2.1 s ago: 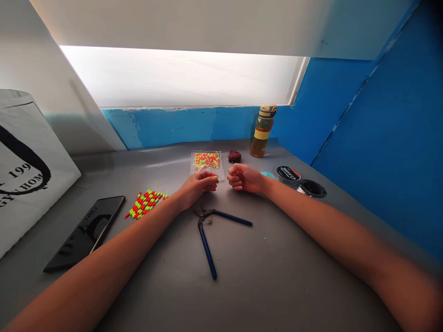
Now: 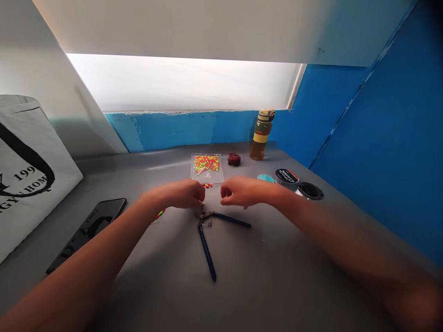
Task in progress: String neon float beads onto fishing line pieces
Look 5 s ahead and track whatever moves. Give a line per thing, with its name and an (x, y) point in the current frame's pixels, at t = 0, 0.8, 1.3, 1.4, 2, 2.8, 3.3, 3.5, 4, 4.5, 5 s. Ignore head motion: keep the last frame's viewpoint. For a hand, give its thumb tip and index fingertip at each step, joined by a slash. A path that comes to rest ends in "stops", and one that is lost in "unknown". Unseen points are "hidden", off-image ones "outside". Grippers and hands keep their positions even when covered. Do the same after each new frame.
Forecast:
blue-handled cutting pliers: (206, 223) (229, 196) (229, 179) (228, 179) (225, 187) (225, 183) (222, 185) (222, 183) (223, 178) stops
strand of neon beads on fishing line: (190, 203) (192, 199) (199, 189) (194, 187) (194, 183) (197, 189) (194, 191) (194, 193) (193, 187) stops
left hand: (197, 205)/(199, 206) (203, 189)/(200, 191) (206, 173)/(203, 174) (206, 173)/(203, 175) (202, 167)/(199, 168) (205, 174)/(201, 175) (203, 179)/(201, 179) (204, 178)/(205, 178) (207, 172)/(203, 176) stops
right hand: (223, 204)/(224, 202) (230, 189)/(234, 190) (228, 175)/(228, 169) (228, 175)/(228, 170) (227, 182)/(228, 174) (226, 188)/(225, 187) (222, 193)/(217, 186) (220, 191)/(217, 186) (216, 183)/(216, 180) (213, 174)/(216, 179) (215, 176)/(220, 178)

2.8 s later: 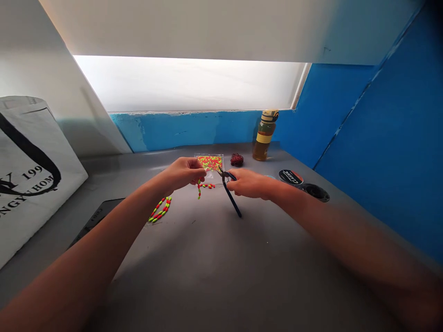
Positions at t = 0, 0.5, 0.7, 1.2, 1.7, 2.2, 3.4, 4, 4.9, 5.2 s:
left hand: (207, 174)/(203, 175) (205, 180)/(204, 179) (207, 179)/(207, 179) (209, 172)/(206, 176) (210, 174)/(207, 178) (211, 175)/(207, 178) (211, 178)/(207, 182) (213, 167)/(215, 171) (217, 172)/(218, 177) (217, 173)/(218, 178)
right hand: (229, 188)/(228, 187) (225, 194)/(220, 187) (223, 192)/(220, 187) (219, 184)/(219, 181) (216, 175)/(219, 180) (218, 177)/(222, 178) (216, 172)/(219, 178) (216, 179)/(221, 179) (214, 184)/(214, 179) (214, 184)/(214, 180)

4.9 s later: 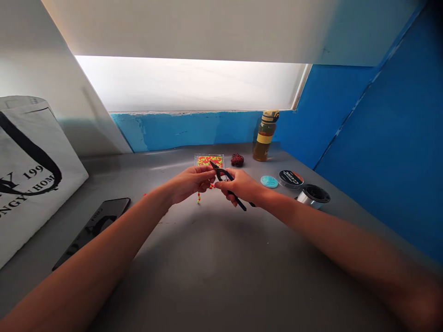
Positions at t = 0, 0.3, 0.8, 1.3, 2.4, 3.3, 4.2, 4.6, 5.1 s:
blue-handled cutting pliers: (224, 180) (225, 180) (219, 206) (213, 233) (217, 233) stops
strand of neon beads on fishing line: (199, 196) (201, 196) (197, 198) (193, 199) (183, 188) (189, 209) (168, 213) (171, 208) (170, 206)
left hand: (218, 172)/(219, 177) (218, 173)/(219, 178) (218, 176)/(217, 179) (217, 178)/(216, 181) (209, 175)/(209, 178) (191, 218)/(183, 227) (166, 227)/(151, 239) (169, 232)/(173, 228) (170, 231)/(167, 230)

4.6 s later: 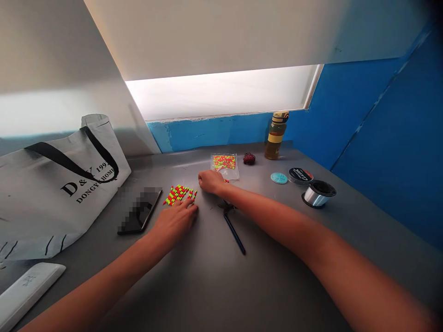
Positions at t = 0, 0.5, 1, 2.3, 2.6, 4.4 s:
left hand: (193, 214)/(195, 212) (193, 213)/(190, 214) (171, 199)/(168, 196) (144, 227)/(122, 206) (133, 243)/(130, 220) (261, 244)/(268, 239)
right hand: (202, 180)/(201, 182) (202, 179)/(201, 180) (201, 182)/(201, 176) (224, 192)/(221, 189) (225, 192)/(222, 189) (241, 184)/(239, 185)

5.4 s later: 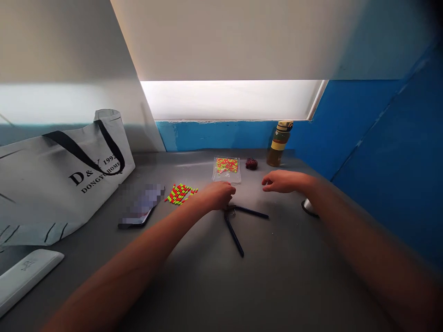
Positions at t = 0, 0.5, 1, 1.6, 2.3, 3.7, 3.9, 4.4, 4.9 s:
black spool of clear fishing line: (309, 207) (309, 207) (309, 207) (309, 207) (309, 207) (322, 200) (319, 199) (314, 201) (314, 201)
left hand: (226, 198)/(228, 200) (224, 196)/(226, 200) (230, 199)/(231, 198) (243, 194)/(247, 191) (243, 198)/(243, 202) (284, 210)/(284, 211) (284, 210)/(282, 210) (267, 195)/(269, 196) (263, 208)/(270, 210)
right hand: (265, 191)/(264, 190) (274, 190)/(277, 192) (284, 197)/(280, 197) (278, 195)/(277, 195) (271, 196)/(267, 194) (314, 202)/(296, 187) (311, 202)/(294, 187) (300, 196)/(295, 191) (277, 185)/(278, 185)

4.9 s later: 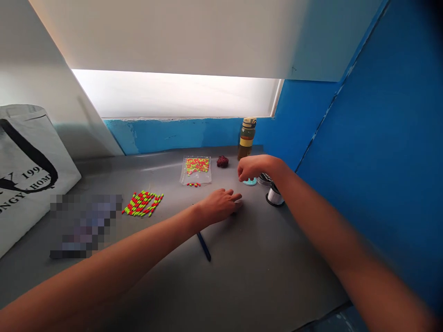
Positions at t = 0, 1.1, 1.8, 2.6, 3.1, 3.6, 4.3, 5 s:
left hand: (233, 208)/(240, 209) (228, 204)/(233, 192) (231, 197)/(231, 200) (172, 190)/(172, 191) (168, 178)/(161, 178) (172, 179)/(168, 180) (201, 182)/(199, 186) (203, 177)/(199, 183)
right hand: (244, 184)/(246, 183) (242, 206)/(244, 202) (280, 200)/(267, 187) (277, 192)/(274, 185) (273, 192)/(280, 187) (267, 189)/(275, 182) (197, 177)/(210, 184) (199, 182)/(198, 181)

